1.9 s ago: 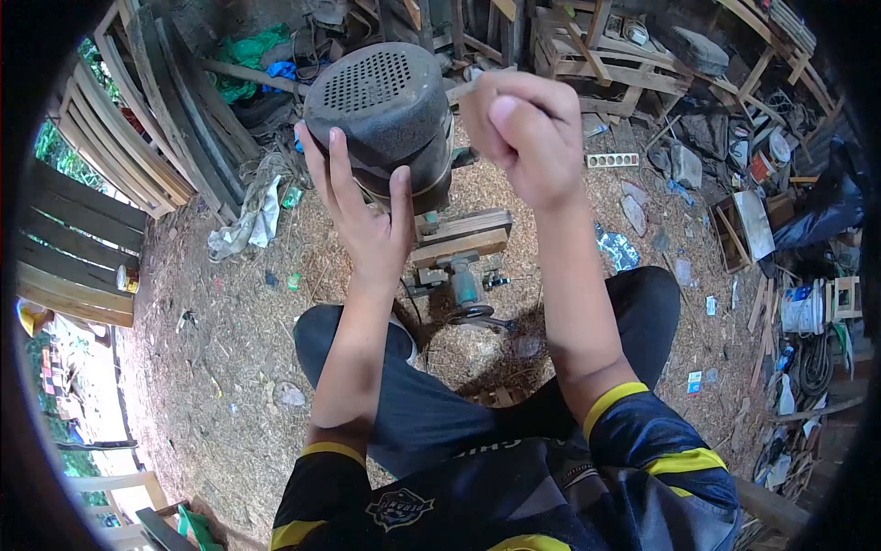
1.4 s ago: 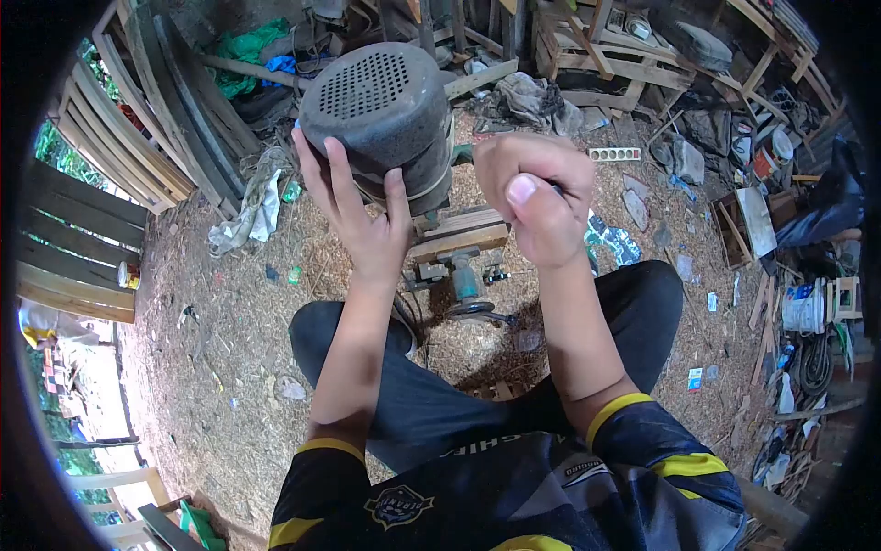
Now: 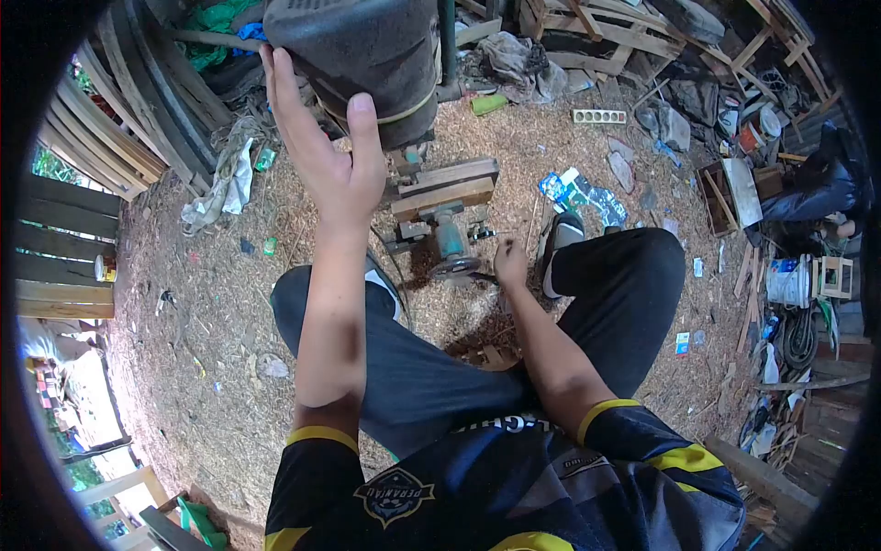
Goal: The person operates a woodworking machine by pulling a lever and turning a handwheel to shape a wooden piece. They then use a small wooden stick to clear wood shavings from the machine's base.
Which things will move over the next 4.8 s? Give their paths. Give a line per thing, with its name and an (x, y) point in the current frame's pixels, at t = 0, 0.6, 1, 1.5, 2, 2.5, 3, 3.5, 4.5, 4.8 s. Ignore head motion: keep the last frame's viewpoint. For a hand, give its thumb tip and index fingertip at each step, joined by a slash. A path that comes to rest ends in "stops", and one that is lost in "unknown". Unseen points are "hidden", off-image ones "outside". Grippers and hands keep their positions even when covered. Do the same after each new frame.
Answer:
right hand: (499, 241)/(507, 242) (485, 273)/(492, 276) (481, 240)/(492, 233) (495, 227)/(479, 234) (479, 230)/(478, 233) (484, 229)/(487, 231) (474, 231)/(490, 225) (471, 237)/(489, 228) (474, 272)/(488, 281) (471, 274)/(491, 283)

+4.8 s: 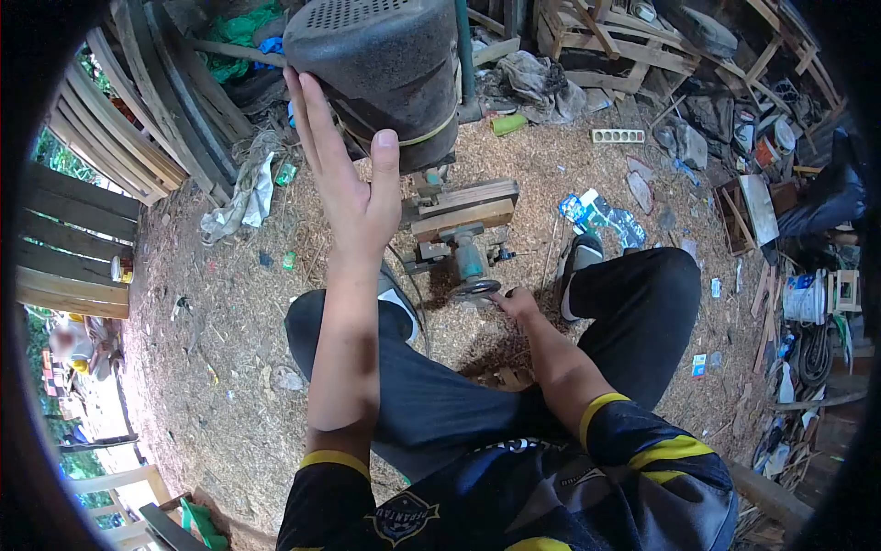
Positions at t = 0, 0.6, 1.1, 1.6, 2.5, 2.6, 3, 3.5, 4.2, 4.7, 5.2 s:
long green feed lever with black grip: (465, 50) (465, 50) (465, 50) (465, 50) outside outside outside (470, 16) (481, 44) (479, 37) (486, 76)
right hand: (490, 296)/(509, 305) (487, 296)/(508, 305) (487, 297)/(506, 305) (519, 257)/(524, 265) outside outside outside outside outside outside outside

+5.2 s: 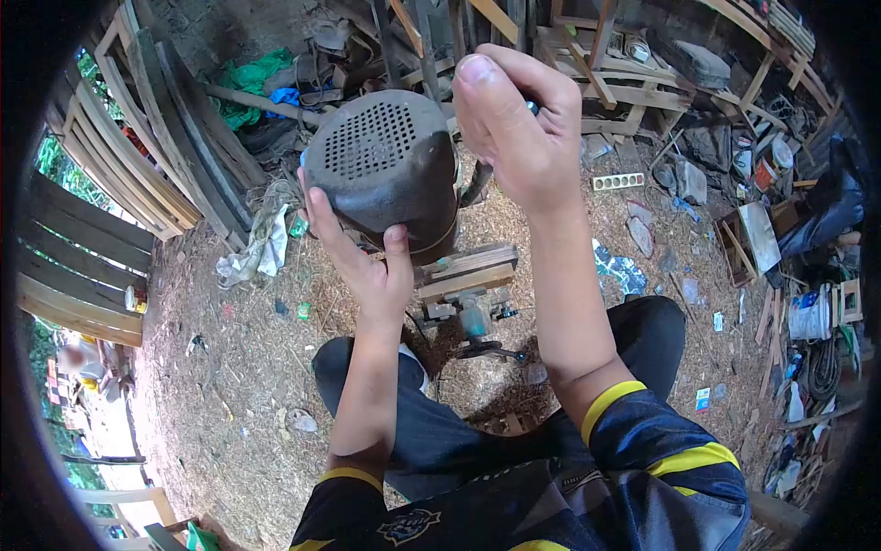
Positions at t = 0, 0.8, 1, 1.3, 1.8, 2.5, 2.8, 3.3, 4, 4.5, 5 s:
long green feed lever with black grip: (482, 172) (558, 103) (539, 117) (517, 133) (508, 175) (566, 162) (559, 279) (513, 229) (439, 30) stops
left hand: (402, 226)/(309, 188) (425, 216)/(297, 189) (423, 212)/(296, 188) (423, 216)/(299, 190) (428, 218)/(297, 190) (418, 221)/(302, 194) (409, 223)/(309, 193) (356, 272)/(317, 220) (343, 290)/(340, 253) (355, 287)/(317, 241) (390, 303)/(328, 236)
right hand: (454, 70)/(453, 106) (492, 145)/(499, 169) (515, 203)/(514, 210) (548, 286)/(515, 254) (516, 285)/(523, 286) (544, 294)/(524, 298) (534, 291)/(524, 285) (498, 229)/(484, 198) (482, 171)/(485, 149) (499, 352)/(511, 348) (498, 356)/(508, 356)

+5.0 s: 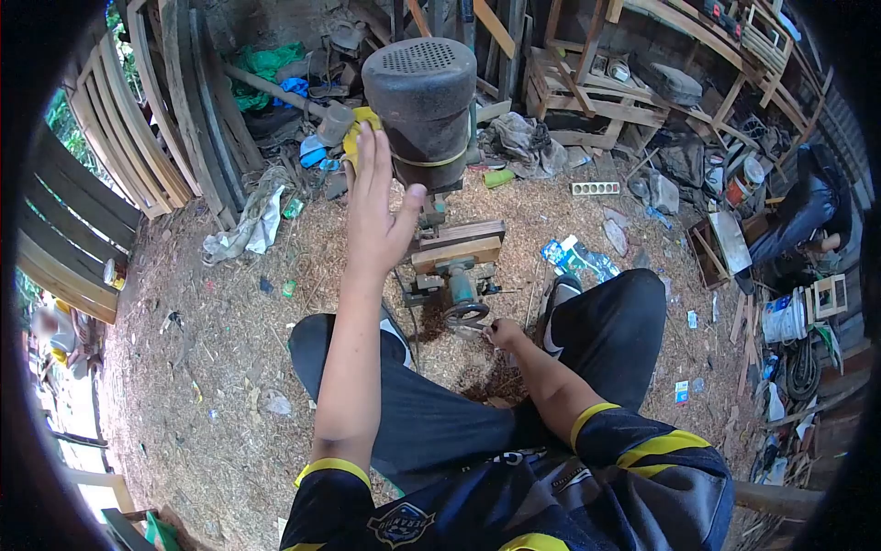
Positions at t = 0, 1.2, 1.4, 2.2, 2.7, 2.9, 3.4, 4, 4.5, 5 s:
long green feed lever with black grip: (468, 28) (468, 28) (468, 28) (468, 28) (460, 11) (461, 14) (478, 18) (512, 60) (518, 80) (522, 84)
right hand: (483, 330)/(492, 333) (481, 331)/(492, 333) (481, 333)/(491, 334) (515, 209)/(512, 209) outside outside outside (490, 2)/(489, 26) outside/(495, 27) (493, 29)/(481, 34)

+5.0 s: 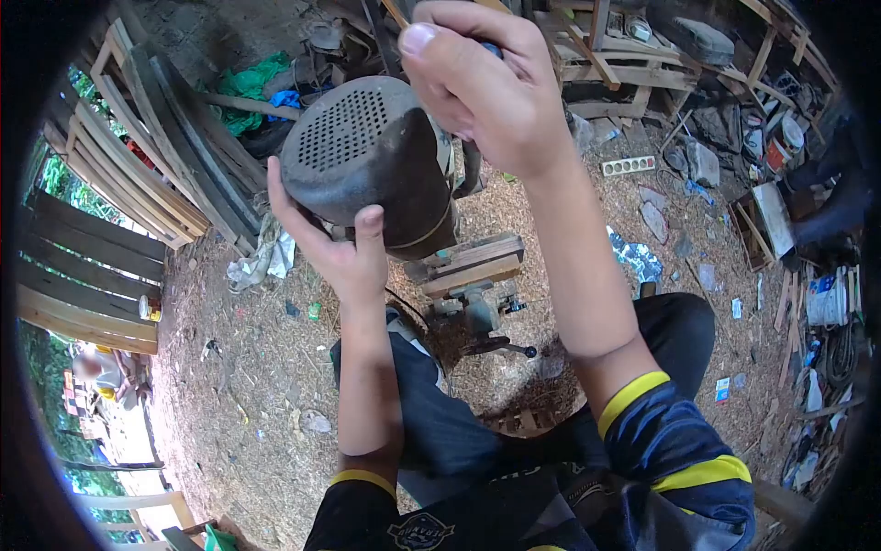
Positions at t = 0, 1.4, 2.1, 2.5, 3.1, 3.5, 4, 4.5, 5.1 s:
long green feed lever with black grip: (471, 158) (471, 95) (468, 239) (422, 415) (485, 254) (403, 111) (309, 87) stops
left hand: (388, 211)/(266, 164) (421, 186)/(277, 159) (422, 196)/(286, 156) (410, 201)/(283, 162) (349, 241)/(283, 188) (335, 253)/(284, 196) (335, 263)/(288, 202) (342, 290)/(287, 209) (345, 287)/(290, 211)
right hand: (394, 54)/(387, 62) (486, 239)/(485, 216) (499, 273)/(506, 281) (513, 286)/(510, 282) (484, 215)/(496, 156) (455, 91)/(451, 67) (520, 325)/(533, 321) (506, 349)/(519, 350) (503, 355)/(515, 353)

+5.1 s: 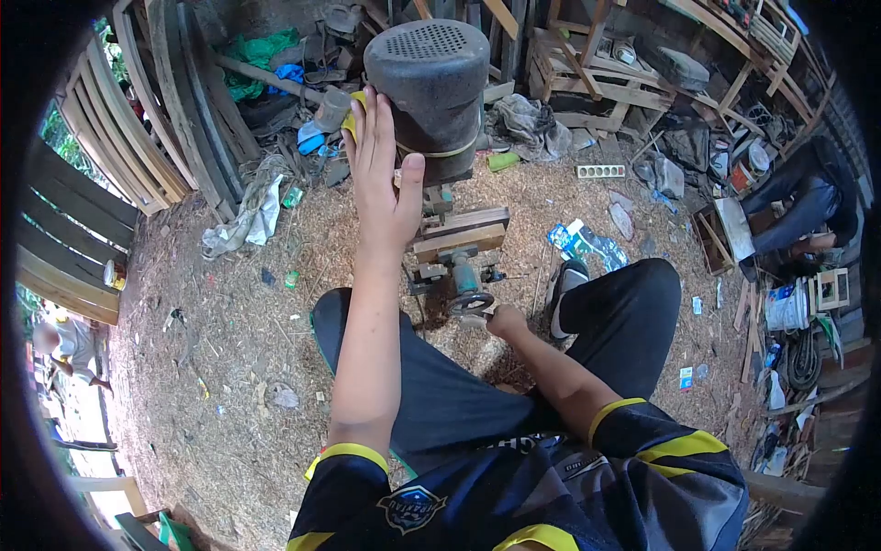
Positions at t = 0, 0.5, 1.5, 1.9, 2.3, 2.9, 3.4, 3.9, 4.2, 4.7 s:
long green feed lever with black grip: (476, 14) (476, 14) outside outside outside (563, 4) (541, 30) (535, 61) (541, 68) (525, 89)
left hand: (425, 153)/(383, 96) (432, 156)/(386, 100) (491, 202)/(497, 186) (463, 189)/(451, 157) (438, 163)/(396, 110) (422, 116)/(340, 76) (462, 116)/(348, 78) (447, 121)/(365, 78) (461, 121)/(363, 81) (463, 110)/(369, 79)
right hand: (486, 320)/(496, 320) (492, 316)/(504, 320) outside outside outside outside/(486, 16) outside/(506, 8) outside/(493, 10) outside/(498, 16) (527, 18)/(522, 35)

